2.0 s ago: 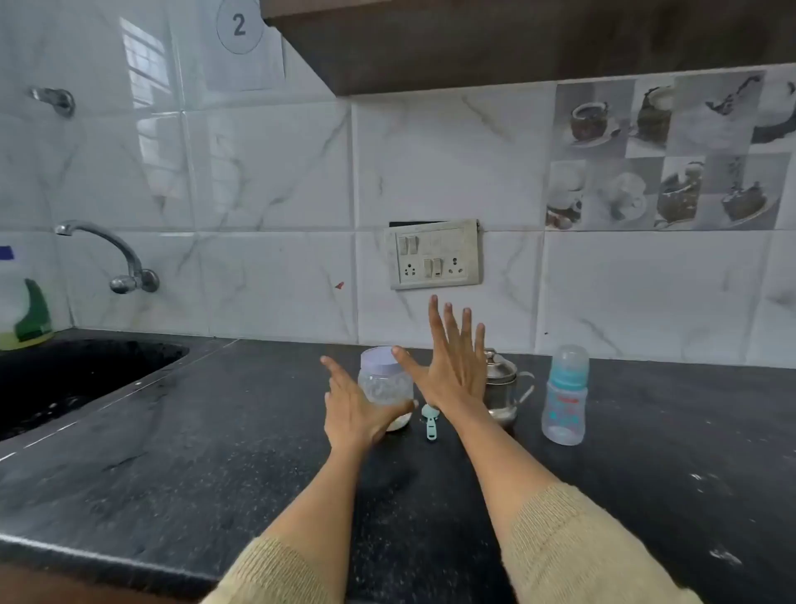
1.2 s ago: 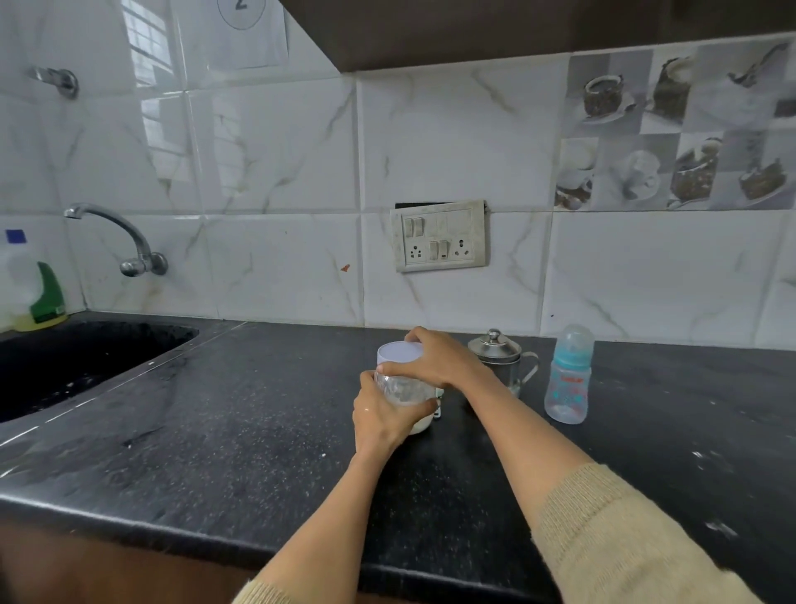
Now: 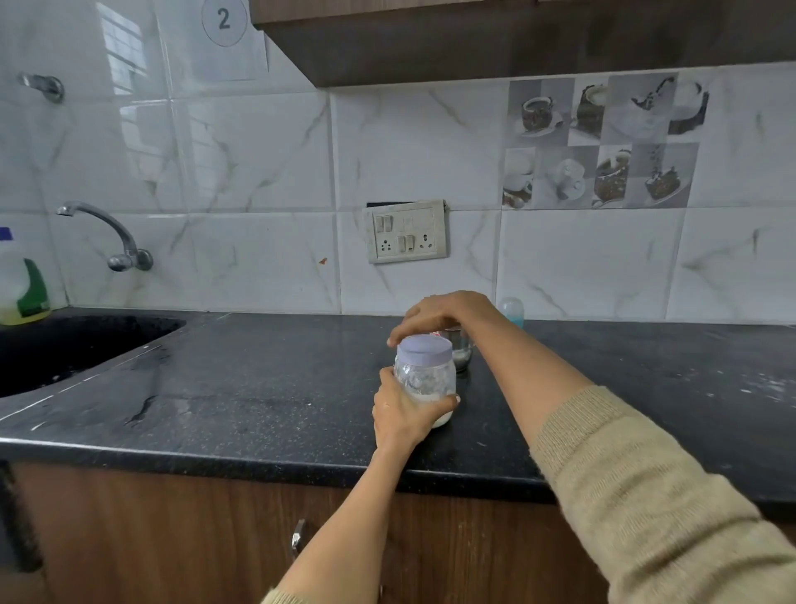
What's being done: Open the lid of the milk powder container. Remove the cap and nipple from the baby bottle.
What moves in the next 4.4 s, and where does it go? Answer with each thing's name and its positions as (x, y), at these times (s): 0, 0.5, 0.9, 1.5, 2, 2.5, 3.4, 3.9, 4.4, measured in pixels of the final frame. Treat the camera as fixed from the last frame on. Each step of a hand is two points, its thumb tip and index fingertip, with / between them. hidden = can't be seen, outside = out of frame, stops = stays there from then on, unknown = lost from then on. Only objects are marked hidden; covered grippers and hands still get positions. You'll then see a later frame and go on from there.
clear milk powder jar: (425, 385) (425, 384) (426, 385) (425, 384) (378, 362) (349, 340) stops
lavender jar lid: (424, 347) (424, 347) (424, 348) (424, 336) (435, 331) (361, 407) (350, 412) stops
left hand: (459, 396)/(405, 374) (459, 396)/(406, 373) (459, 396)/(404, 373) (459, 396)/(403, 374) (409, 372)/(355, 358) (373, 350)/(329, 336) (379, 345)/(325, 337) (408, 323)/(326, 303) (524, 393)/(456, 359)
right hand: (384, 355)/(405, 342) (365, 351)/(408, 330) (375, 369)/(397, 339) (426, 355)/(391, 343) (429, 348)/(433, 312) (373, 429)/(387, 400) (357, 434)/(363, 405) (422, 392)/(429, 365) (491, 386)/(507, 368)

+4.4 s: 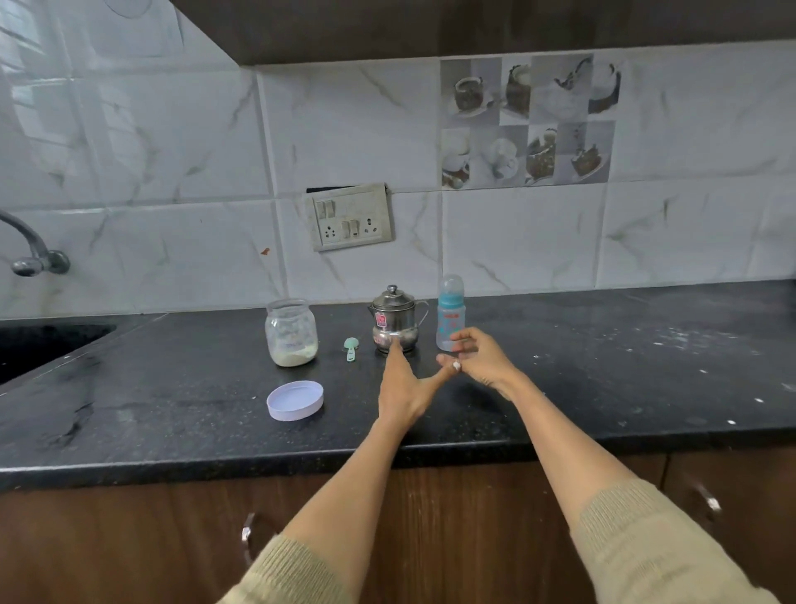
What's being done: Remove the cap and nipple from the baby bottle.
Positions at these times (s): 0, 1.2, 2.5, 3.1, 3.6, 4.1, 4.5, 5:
printed baby bottle: (450, 326) (448, 330) (390, 366) stops
clear bottle cap: (451, 288) (449, 291) (386, 319) (385, 320) (384, 319) (384, 316) (384, 313) (404, 275)
teal ring with nipple: (451, 300) (449, 304) (387, 334) stops
left hand: (462, 363)/(400, 338) (448, 342)/(434, 323) (409, 385)/(385, 368) (401, 336)/(387, 332) stops
right hand: (434, 360)/(450, 342) (442, 335)/(452, 322) (357, 294)/(377, 305) (367, 323)/(384, 310) (369, 327)/(371, 315) (388, 322)/(371, 320) (369, 310)/(371, 300) (407, 283)/(391, 263)

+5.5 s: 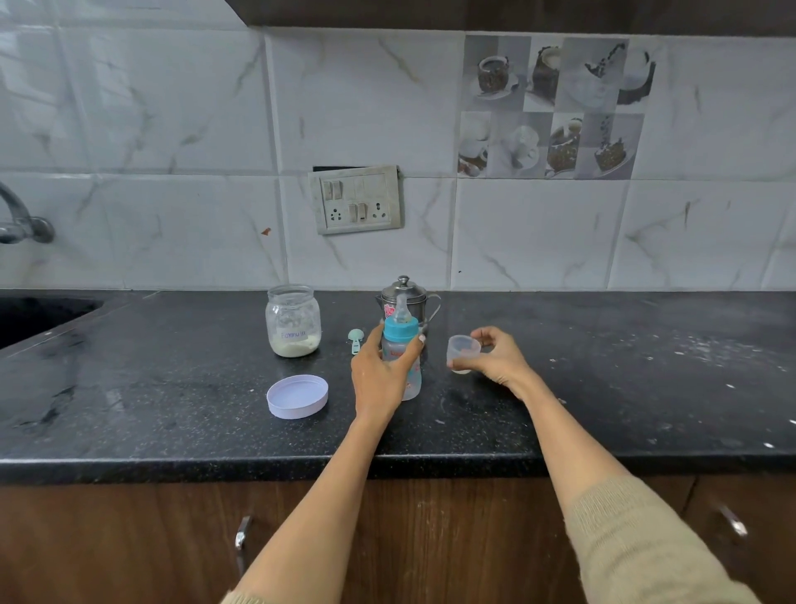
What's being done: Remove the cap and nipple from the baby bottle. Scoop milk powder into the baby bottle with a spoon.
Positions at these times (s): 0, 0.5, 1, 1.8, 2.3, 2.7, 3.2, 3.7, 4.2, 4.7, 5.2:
teal ring with nipple: (400, 328) (402, 328) (402, 330) (403, 328) (402, 327) (401, 324) (446, 275) (486, 357) (475, 374) stops
left hand: (420, 335)/(398, 329) (420, 339)/(396, 330) (421, 342)/(400, 332) (422, 350)/(404, 339) (422, 351)/(403, 337) (422, 351)/(404, 337) (422, 352)/(402, 338) (421, 353)/(402, 340) (422, 352)/(401, 339) (434, 347)/(381, 319) (321, 278)/(256, 270)
right hand: (448, 364)/(469, 340) (444, 366)/(472, 326) (365, 323)/(389, 310) (387, 342)/(370, 330) (386, 338)/(376, 327) (408, 337)/(385, 330) (443, 294)/(428, 265) (474, 371)/(485, 348) (468, 394)/(467, 359) (469, 376)/(473, 343) (375, 267)/(380, 254)

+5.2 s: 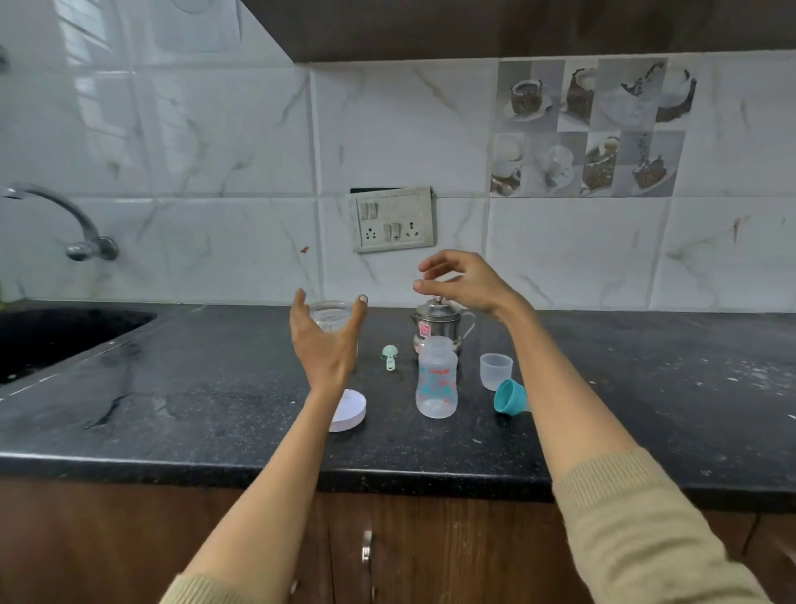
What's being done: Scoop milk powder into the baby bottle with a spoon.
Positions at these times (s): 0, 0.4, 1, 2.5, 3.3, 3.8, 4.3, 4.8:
clear milk powder jar: (331, 329) (331, 329) (332, 333) (379, 334) (380, 345) (371, 345) (372, 347) (357, 315)
small mint green scoop: (391, 356) (391, 356) hidden hidden hidden (379, 322) (380, 317) (371, 267)
left hand: (362, 297)/(301, 288) (354, 338)/(283, 323) (355, 345)/(293, 326) (407, 360)/(374, 320) (405, 377)/(367, 325) (400, 372)/(356, 332) (400, 370)/(352, 336) (383, 328)/(339, 309)
right hand: (414, 286)/(418, 274) (388, 328)/(390, 316) (397, 354)/(396, 344) (389, 297)/(379, 289) (381, 334)/(380, 331) (390, 310)/(401, 318) (398, 310)/(408, 316) (392, 263)/(400, 272)

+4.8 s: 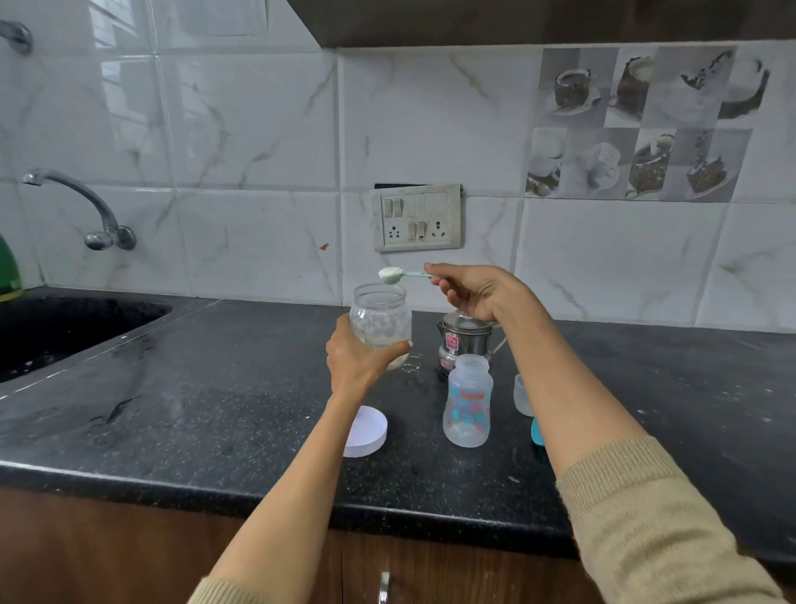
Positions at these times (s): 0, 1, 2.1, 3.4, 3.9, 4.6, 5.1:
clear milk powder jar: (381, 325) (366, 344) stops
small mint green scoop: (400, 274) (468, 301) (488, 358) (484, 369) (482, 367) (487, 353) (484, 361)
left hand: (408, 340)/(360, 317) (419, 346)/(361, 325) (492, 412)/(451, 384) stops
right hand: (422, 269)/(431, 280) (490, 295)/(502, 306) (504, 348)/(515, 355) (503, 364)/(497, 368) (498, 346)/(485, 355) (512, 332)/(502, 326) (511, 344)/(504, 339)

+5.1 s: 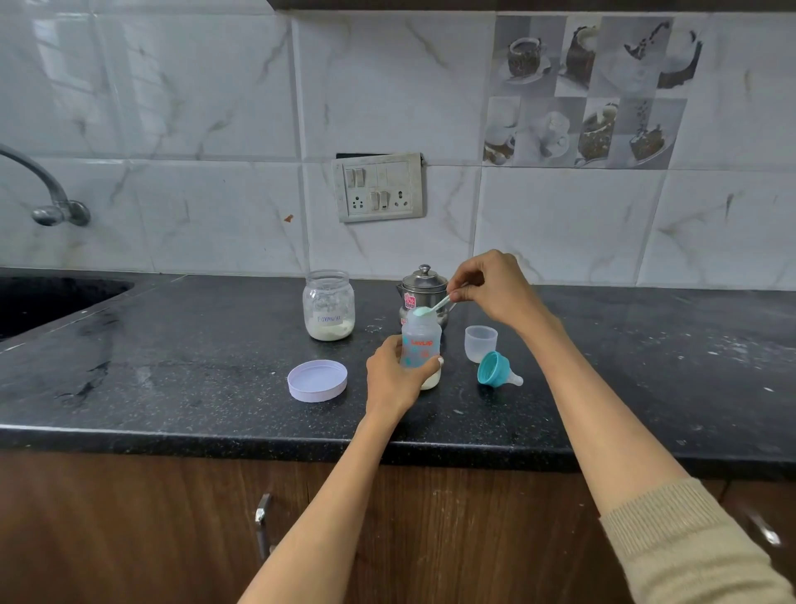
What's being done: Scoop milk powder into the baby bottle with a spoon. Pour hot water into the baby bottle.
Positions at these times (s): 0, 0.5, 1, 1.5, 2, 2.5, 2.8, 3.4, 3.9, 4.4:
printed baby bottle: (422, 349) (422, 350) (421, 349) (421, 349) (410, 357) (427, 320) (428, 331) (425, 325) (422, 349) (422, 347)
small mint green scoop: (429, 309) (430, 308) (423, 284) (351, 247) (334, 271) (372, 306) (374, 312) (379, 324) stops
left hand: (439, 357)/(408, 338) (440, 357)/(410, 338) (447, 356)/(409, 336) (446, 358)/(414, 335) (422, 358)/(407, 333) (403, 358)/(399, 367) (406, 355)/(411, 360) (408, 360)/(410, 359) (438, 365)/(409, 333) (439, 363)/(416, 334)
right hand: (456, 295)/(450, 291) (455, 293)/(449, 289) (450, 268)/(447, 261) (379, 233)/(376, 231) (354, 257)/(349, 255) (384, 274)/(382, 268) (377, 317)/(383, 304) (379, 297)/(383, 291) (460, 283)/(462, 282) (453, 278)/(446, 298)

